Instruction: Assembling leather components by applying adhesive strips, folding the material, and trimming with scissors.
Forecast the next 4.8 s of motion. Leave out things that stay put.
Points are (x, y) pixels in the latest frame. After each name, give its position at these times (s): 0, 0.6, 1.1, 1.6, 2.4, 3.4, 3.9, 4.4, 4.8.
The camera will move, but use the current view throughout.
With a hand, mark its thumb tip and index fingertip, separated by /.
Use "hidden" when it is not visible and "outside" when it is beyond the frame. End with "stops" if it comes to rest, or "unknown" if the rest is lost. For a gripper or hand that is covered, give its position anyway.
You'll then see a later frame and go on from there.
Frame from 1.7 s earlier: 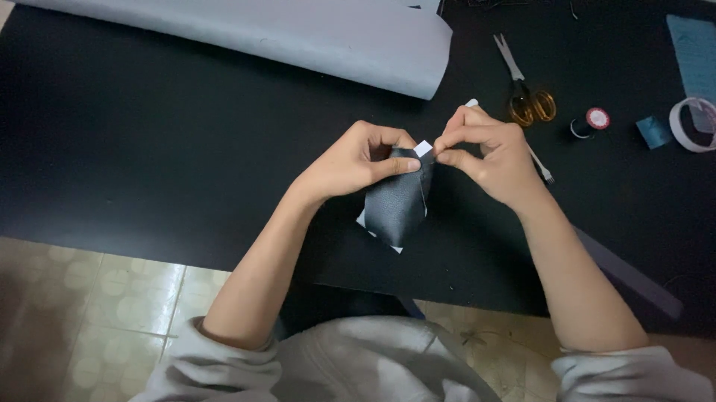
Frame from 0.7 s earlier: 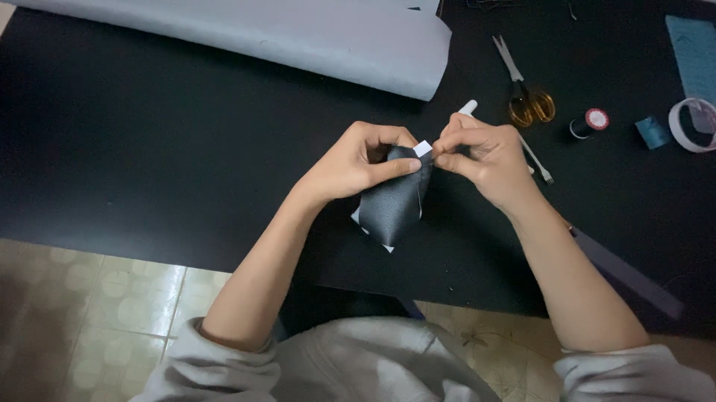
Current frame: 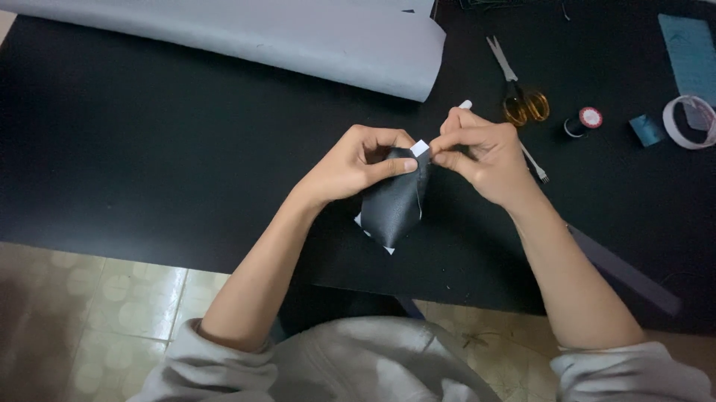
left hand: (420, 164)/(424, 167) (421, 166)/(426, 170) (423, 169)/(426, 171) (424, 172)/(425, 174) (427, 175)/(430, 177) (428, 181)/(427, 186) (428, 178)/(426, 183) (428, 178)/(428, 182) (424, 170)/(425, 174)
right hand: (430, 157)/(430, 160) (430, 156)/(430, 162) (431, 154)/(431, 162) (429, 156)/(433, 164) (423, 170)/(431, 152) (433, 171)/(435, 175) (432, 168)/(434, 173) (425, 166)/(435, 176) (422, 165)/(435, 173)

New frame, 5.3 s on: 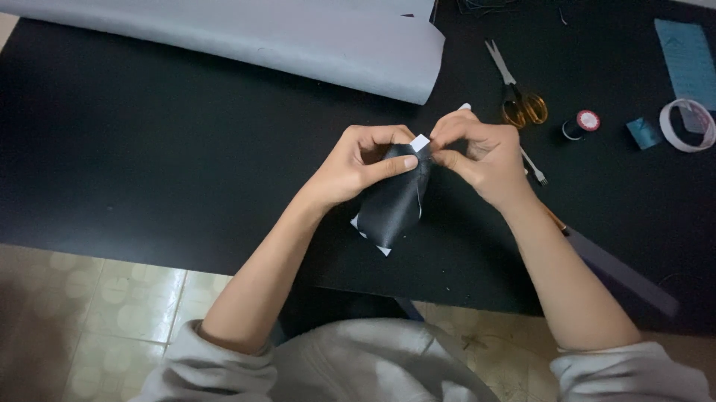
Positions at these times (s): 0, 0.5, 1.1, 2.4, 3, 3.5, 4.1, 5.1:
black leather piece with white tabs: (392, 200) (390, 200) (392, 202) (402, 143) (390, 147) (406, 180) (321, 105) (437, 157)
sewing needle with black thread: hidden hidden hidden hidden (408, 147) hidden hidden (476, 113)
left hand: (423, 163)/(423, 165) (423, 163)/(423, 167) (422, 167)/(421, 170) (414, 136)/(416, 128) (400, 123)/(404, 118) (413, 149)/(408, 148) (323, 81)/(321, 93) (432, 127)/(430, 126)
right hand: (427, 157)/(431, 153) (428, 145)/(431, 156) (421, 147)/(426, 167) (421, 143)/(422, 149) (412, 154)/(415, 172) (446, 125)/(437, 138) (624, 67)/(623, 75) (485, 120)/(481, 106)

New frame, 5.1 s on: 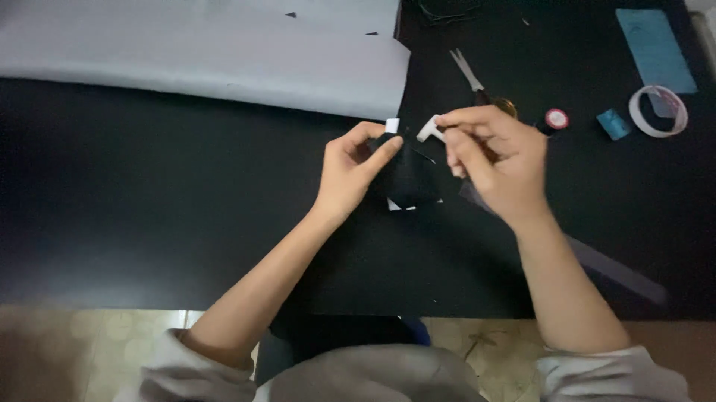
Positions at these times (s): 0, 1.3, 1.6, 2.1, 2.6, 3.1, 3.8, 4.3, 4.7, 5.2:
black leather piece with white tabs: (407, 171) (412, 164) (411, 163) (405, 159) (410, 158) (416, 163) (399, 156) (406, 162) (403, 202) (394, 205)
sewing needle with black thread: (436, 126) (418, 135) (418, 137) (416, 141) (421, 144) (417, 144) (413, 143) (415, 148) (420, 174) hidden
left hand: (399, 142)/(397, 141) (406, 136)/(410, 138) (409, 138)/(412, 138) (409, 143)/(411, 135) (408, 151)/(412, 146) (419, 156)/(420, 150) (402, 140)/(401, 134) (411, 152)/(412, 145) (418, 170)/(422, 165) (417, 172)/(421, 169)
right hand: (446, 132)/(441, 120) (431, 143)/(423, 136) (430, 143)/(422, 137) (426, 144)/(419, 144) (427, 142)/(422, 152) (427, 139)/(427, 157) (420, 151)/(417, 150) (420, 147)/(419, 152) (430, 143)/(425, 151) (423, 155)/(419, 161)

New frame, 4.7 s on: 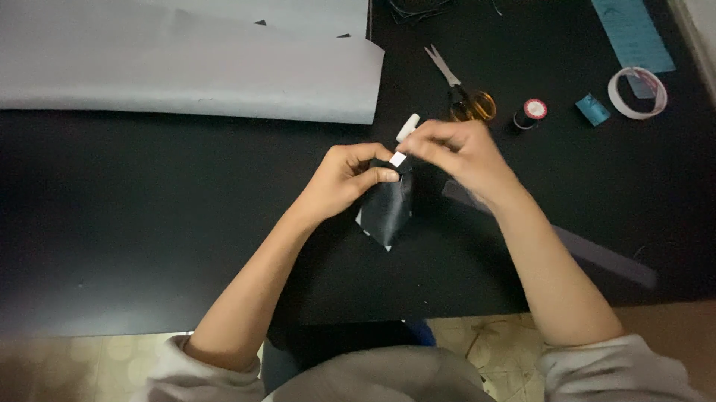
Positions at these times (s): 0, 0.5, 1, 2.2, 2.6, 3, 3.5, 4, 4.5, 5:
black leather piece with white tabs: (386, 205) (378, 209) (383, 220) (367, 163) (379, 156) (379, 160) (377, 151) (375, 154) (390, 158) (391, 162)
left hand: (399, 172)/(402, 167) (398, 174)/(402, 171) (395, 191)/(399, 186) (353, 137)/(356, 136) (364, 128)/(364, 126) (361, 125)/(364, 129) (356, 119)/(360, 121) (350, 116)/(355, 118) (362, 125)/(357, 109) (377, 140)/(369, 131)
right hand: (408, 144)/(403, 153) (403, 156)/(400, 162) (477, 92)/(481, 101) (680, 54)/(657, 60) (396, 149)/(395, 148) (392, 139)/(392, 151) (405, 146)/(401, 143) (397, 153)/(399, 148) (400, 136)/(396, 145) (402, 139)/(401, 148)

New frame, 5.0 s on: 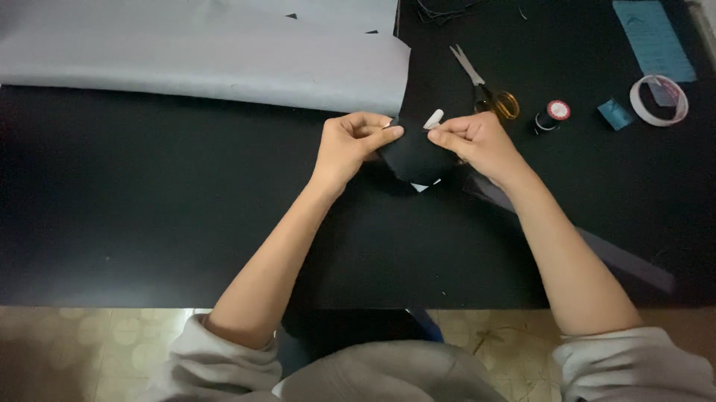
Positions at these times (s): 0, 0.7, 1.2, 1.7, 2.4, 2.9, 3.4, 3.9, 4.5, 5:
black leather piece with white tabs: (415, 154) (413, 161) (411, 122) (449, 146) (406, 120) (399, 142) (384, 124) (390, 188) (402, 166) (394, 191)
sewing needle with black thread: hidden (424, 137) (410, 95) hidden hidden hidden hidden hidden (446, 115) (426, 135)
left hand: (404, 131)/(395, 123) (393, 127)/(394, 130) (379, 113)/(380, 111) (428, 189)/(430, 178) (369, 101)/(374, 103) (382, 109)/(387, 109) (399, 127)/(396, 85) (402, 165)/(418, 145) (415, 141)/(420, 130) (423, 156)/(415, 164)
right hand: (428, 131)/(426, 141) (453, 115)/(442, 126) (449, 119)/(452, 127) (461, 101)/(464, 106) (449, 128)/(450, 132) (428, 142)/(429, 136) (415, 155)/(415, 134) (417, 156)/(416, 139) (451, 112)/(447, 117) (434, 135)/(430, 137)

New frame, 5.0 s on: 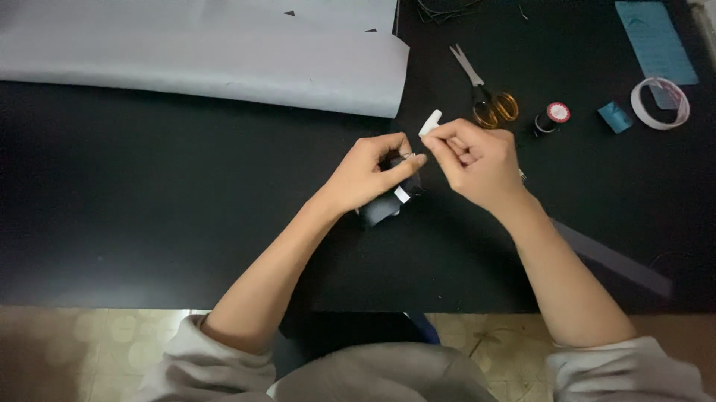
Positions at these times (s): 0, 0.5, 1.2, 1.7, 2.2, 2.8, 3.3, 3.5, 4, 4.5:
black leather piece with white tabs: (390, 194) (375, 155) (363, 148) (360, 156) (362, 156) (357, 162) (358, 164) (358, 165) (358, 166) (359, 157)
scissors with amber handles: (479, 87) (479, 87) (482, 84) (426, 182) (422, 180) (424, 178) (427, 180) (426, 180) (426, 182) (444, 164)
sewing needle with black thread: (423, 138) (427, 156) (427, 187) stops
left hand: (420, 159)/(412, 166) (375, 123)/(368, 149) (362, 117)/(359, 125) (365, 120)/(366, 134) (370, 118)/(366, 136) (366, 124)/(363, 145) (369, 125)/(364, 147) (371, 126)/(365, 149) (371, 128)/(366, 150) (365, 121)/(360, 144)
right hand: (431, 138)/(428, 140) (440, 148)/(433, 150) (485, 101)/(501, 100) (434, 211)/(456, 198) (425, 205)/(459, 200) (434, 207)/(463, 199) (439, 207)/(467, 202) (442, 207)/(466, 204) (439, 211)/(467, 204) (453, 193)/(477, 192)

